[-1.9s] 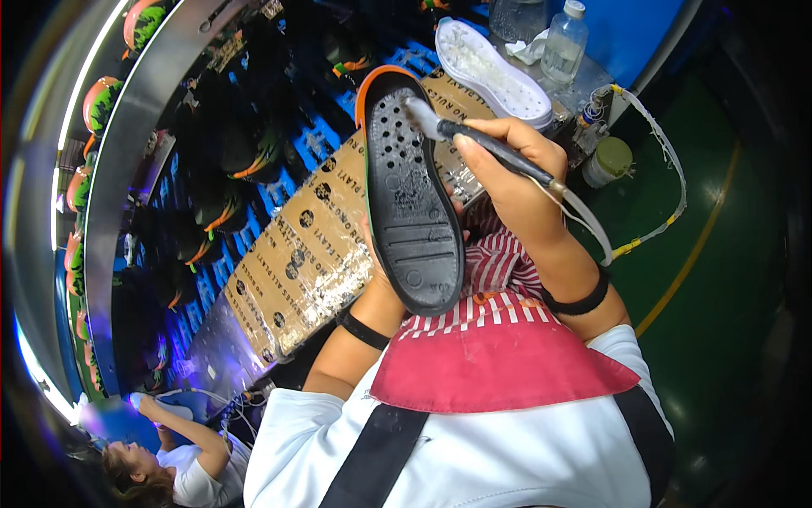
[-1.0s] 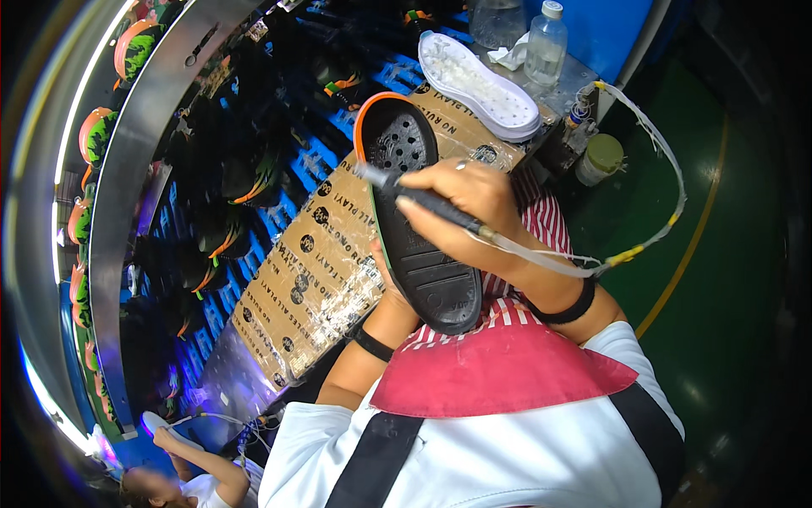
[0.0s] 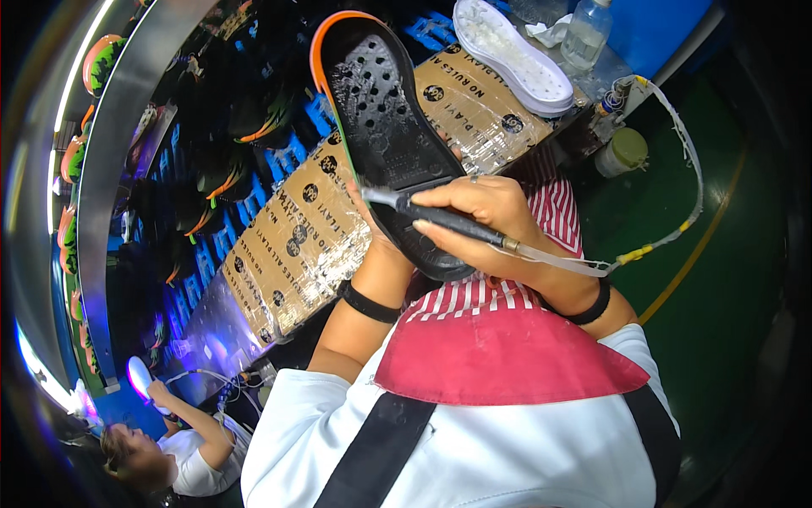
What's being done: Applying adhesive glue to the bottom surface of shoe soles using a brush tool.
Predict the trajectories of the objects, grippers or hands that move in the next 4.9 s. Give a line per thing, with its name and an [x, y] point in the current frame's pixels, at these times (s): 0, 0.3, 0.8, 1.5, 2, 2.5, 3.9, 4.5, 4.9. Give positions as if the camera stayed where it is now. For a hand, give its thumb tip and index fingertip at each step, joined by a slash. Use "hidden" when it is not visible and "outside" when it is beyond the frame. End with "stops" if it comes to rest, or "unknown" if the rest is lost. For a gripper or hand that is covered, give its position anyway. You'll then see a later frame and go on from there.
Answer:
glue brush with black handle and feed tube: [444, 218] [452, 218] [467, 262] [461, 278] [448, 267] [445, 274] [463, 212] [504, 168] [520, 170]
black shoe sole with orange and green rim: [391, 146] [366, 135] [344, 125] [427, 126] [459, 183] [441, 201] [422, 198] [374, 167] [372, 168]
left hand: [342, 171]/[414, 129] [334, 148]/[386, 109] [275, 168]/[340, 101] [347, 128]/[393, 121] [436, 138]/[448, 151] [435, 155]/[449, 167] [377, 174]/[409, 186] [316, 195]/[383, 168] [314, 209]/[375, 181]
right hand: [427, 223]/[422, 204] [436, 235]/[429, 205] [456, 279]/[438, 251] [453, 291]/[437, 272] [441, 283]/[428, 264] [444, 282]/[429, 270] [450, 223]/[446, 207] [491, 180]/[489, 156] [508, 178]/[508, 157]

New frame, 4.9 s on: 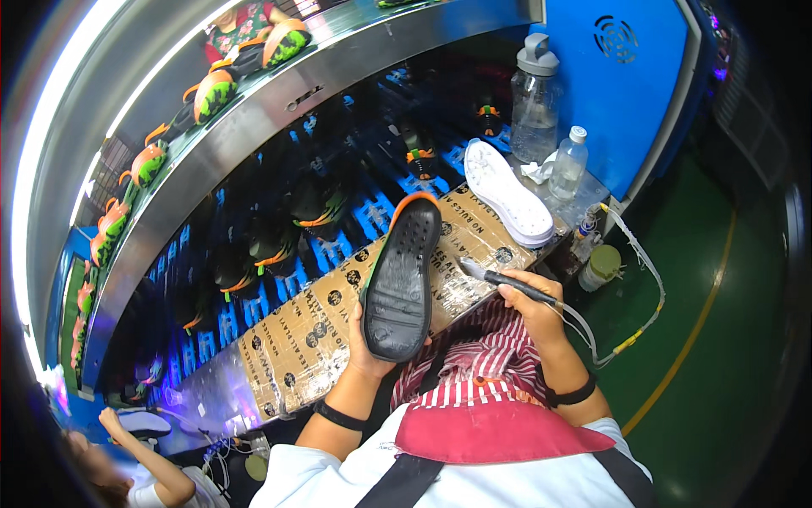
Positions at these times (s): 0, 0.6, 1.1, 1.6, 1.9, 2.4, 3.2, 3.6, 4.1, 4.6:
glue brush with black handle and feed tube: [510, 283] [523, 289] [522, 292] [515, 290] [511, 289] [507, 291] [506, 292] [514, 296] [502, 300] [507, 303]
black shoe sole with orange and green rim: [402, 277] [346, 30] [254, 56] [272, 48] [279, 44] [291, 40] [305, 24] [266, 44] [258, 60] [258, 60]
black shoe sole with orange and green rim: hidden hidden hidden hidden hidden hidden hidden [181, 123] [180, 123] [207, 173]
left hand: [356, 299]/[404, 287] [293, 30]/[353, 13] [210, 69]/[254, 39] [252, 26]/[259, 39] [252, 49]/[234, 29] [221, 92]/[213, 79] [317, 32]/[271, 0] [266, 38]/[222, 30] [180, 116]/[168, 117] [196, 188]/[231, 145]

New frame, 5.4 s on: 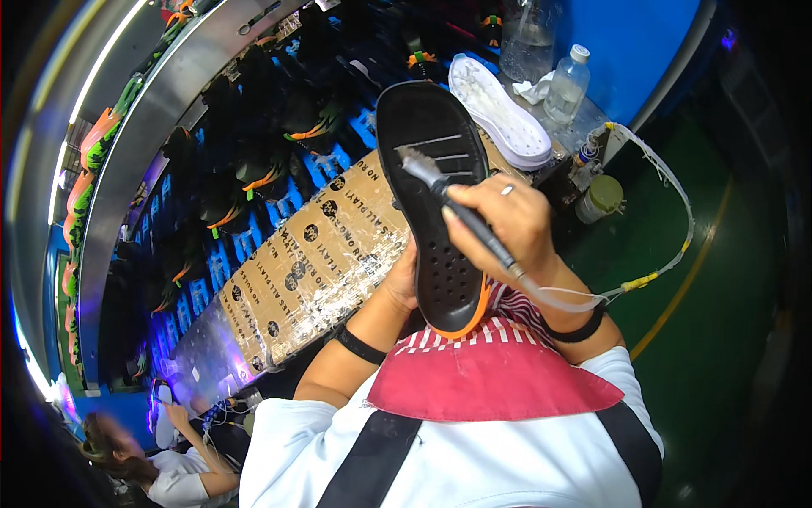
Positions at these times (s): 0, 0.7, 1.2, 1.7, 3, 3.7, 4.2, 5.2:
glue brush with black handle and feed tube: [464, 213] [456, 263] [448, 299] [451, 283] [453, 283] [501, 213] [479, 186] [448, 203]
black shoe sole with orange and green rim: [438, 203] [397, 186] [349, 184] [367, 170] [442, 215] [378, 218] [408, 221] [411, 225]
left hand: [409, 232]/[454, 216] [369, 222]/[435, 212] [330, 211]/[401, 185] [330, 201]/[394, 185] [415, 198]/[429, 216] [333, 220]/[393, 203] [364, 230]/[432, 216] [369, 243]/[414, 222]
right hand: [453, 217]/[459, 200] [442, 262]/[442, 247] [439, 303]/[429, 283] [440, 295]/[430, 276] [447, 298]/[435, 280] [503, 226]/[495, 203] [459, 191]/[459, 177] [432, 207]/[437, 192]

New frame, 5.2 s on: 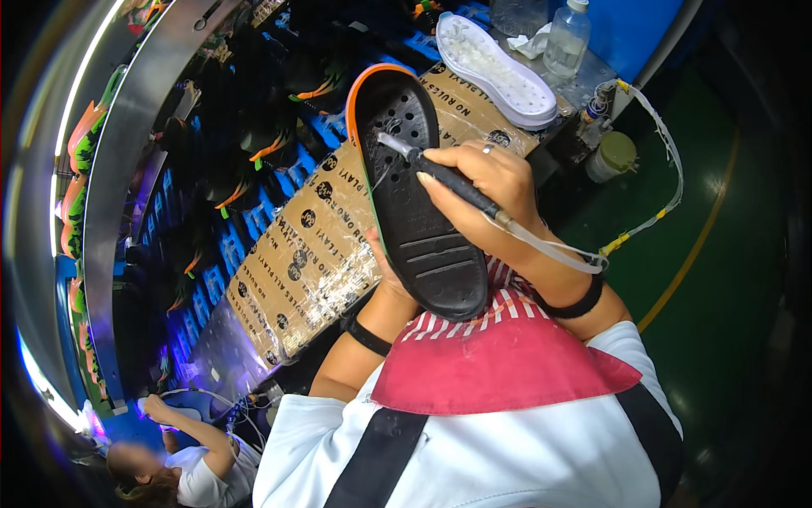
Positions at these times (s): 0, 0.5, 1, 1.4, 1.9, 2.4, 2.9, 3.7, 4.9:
glue brush with black handle and feed tube: [447, 178] [418, 241] [431, 281] [438, 276] [440, 287] [440, 295] [428, 290] [443, 288] [470, 207]
black shoe sole with orange and green rim: [412, 197] [387, 176] [330, 176] [316, 173] [370, 169] [429, 193] [426, 222] [392, 221] [327, 208]
left hand: [369, 221]/[415, 193] [346, 219]/[396, 187] [295, 216]/[358, 156] [268, 222]/[339, 151] [289, 183]/[353, 148] [370, 164]/[403, 167] [400, 171]/[421, 185] [357, 179]/[374, 183] [256, 271]/[277, 234]
right hand: [429, 183]/[433, 166] [406, 246]/[403, 228] [420, 302]/[403, 279] [432, 295]/[415, 269] [436, 298]/[421, 282] [436, 312]/[421, 295] [427, 298]/[411, 285] [436, 303]/[424, 283] [459, 219]/[460, 195]

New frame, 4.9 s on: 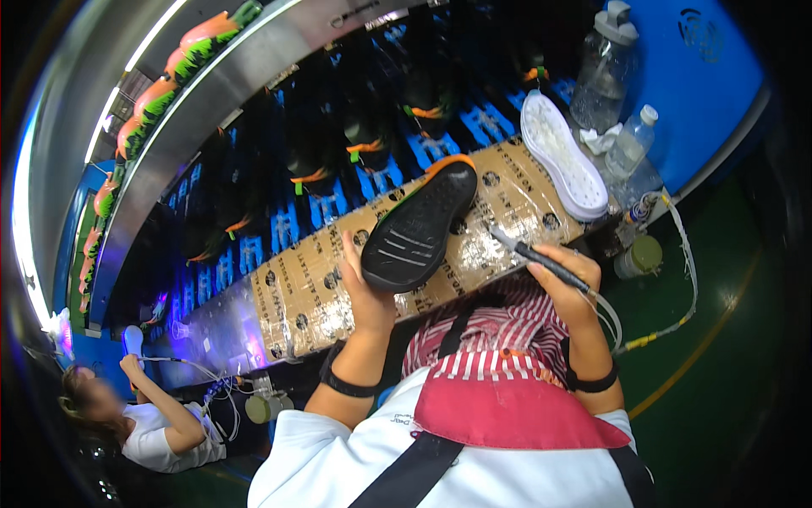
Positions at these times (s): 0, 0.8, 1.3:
glue brush with black handle and feed tube: [543, 260] [558, 212] [549, 188]
black shoe sole with orange and green rim: [419, 226] outside outside
left hand: [337, 256]/[356, 232] [224, 25]/[192, 29] [285, 15]/[234, 8]
right hand: [532, 267]/[538, 250] [547, 222]/[549, 202] [544, 198]/[540, 184]

